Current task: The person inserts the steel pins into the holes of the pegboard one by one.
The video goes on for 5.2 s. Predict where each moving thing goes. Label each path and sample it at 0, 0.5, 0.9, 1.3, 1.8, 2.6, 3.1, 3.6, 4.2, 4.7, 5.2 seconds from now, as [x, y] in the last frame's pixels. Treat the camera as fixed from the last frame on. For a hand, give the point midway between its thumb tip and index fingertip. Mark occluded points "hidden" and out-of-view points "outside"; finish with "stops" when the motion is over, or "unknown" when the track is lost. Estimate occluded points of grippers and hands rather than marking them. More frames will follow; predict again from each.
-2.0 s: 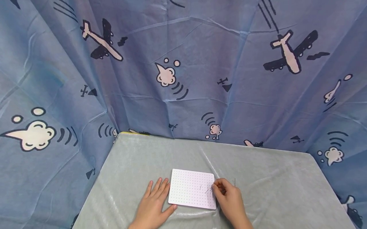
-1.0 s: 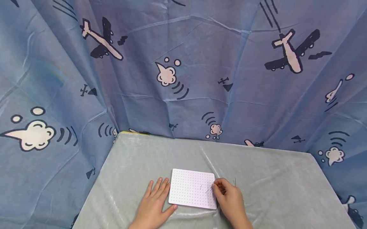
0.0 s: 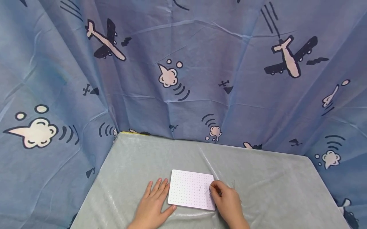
thin steel pin: [234, 184] [234, 184] [234, 184] [234, 184] [234, 184] [232, 186] [231, 186] [231, 185] [219, 186] [213, 188] [212, 188]
right hand: [217, 187] [217, 187] [217, 188] [224, 186] [242, 186] [242, 193] [243, 193] [241, 189] [226, 186] [223, 186] [221, 186]

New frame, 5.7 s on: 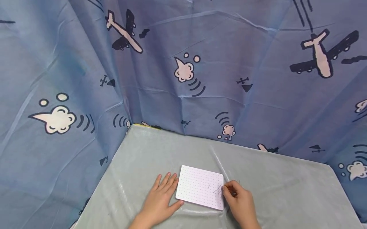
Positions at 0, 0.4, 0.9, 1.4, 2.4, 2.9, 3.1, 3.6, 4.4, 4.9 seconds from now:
thin steel pin: hidden hidden hidden hidden [240, 188] [240, 187] [241, 187] [233, 187] [224, 189] [223, 189]
right hand: [230, 187] [228, 188] [232, 188] [250, 187] [250, 195] [252, 194] [253, 192] [243, 189] [233, 189] [233, 189]

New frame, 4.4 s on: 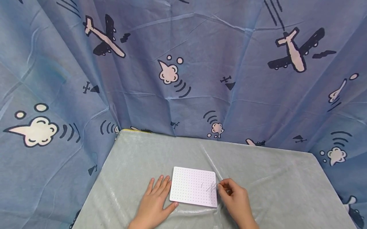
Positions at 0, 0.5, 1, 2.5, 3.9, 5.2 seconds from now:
thin steel pin: hidden hidden hidden hidden [233, 185] [216, 188]
right hand: [224, 185] [224, 185] [223, 187] [244, 186] [244, 190] [225, 189]

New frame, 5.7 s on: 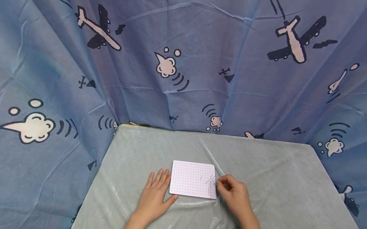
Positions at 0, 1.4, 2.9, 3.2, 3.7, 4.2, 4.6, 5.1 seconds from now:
thin steel pin: hidden hidden [232, 177] [232, 177] [233, 179] [224, 181] [214, 183] [211, 183]
right hand: [224, 182] [222, 183] [240, 181] [241, 183] [242, 183] [233, 183] [223, 184] [220, 185]

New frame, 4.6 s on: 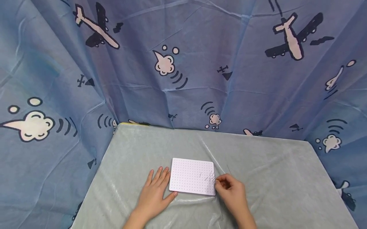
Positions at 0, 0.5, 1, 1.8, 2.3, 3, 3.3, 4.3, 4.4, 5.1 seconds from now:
thin steel pin: [228, 169] [228, 169] [228, 169] [228, 169] [228, 169] [228, 169] [229, 169] [231, 173] [230, 173] [214, 180]
right hand: [222, 181] [219, 182] [218, 183] [217, 183] [226, 179] [236, 172] [236, 172] [238, 173] [238, 173] [223, 181]

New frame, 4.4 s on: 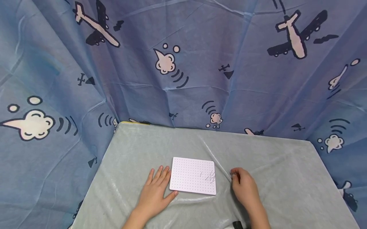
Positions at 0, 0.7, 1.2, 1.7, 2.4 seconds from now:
thin steel pin: [231, 173] [215, 180] [213, 181] stops
right hand: [239, 172] [224, 180] [222, 182] stops

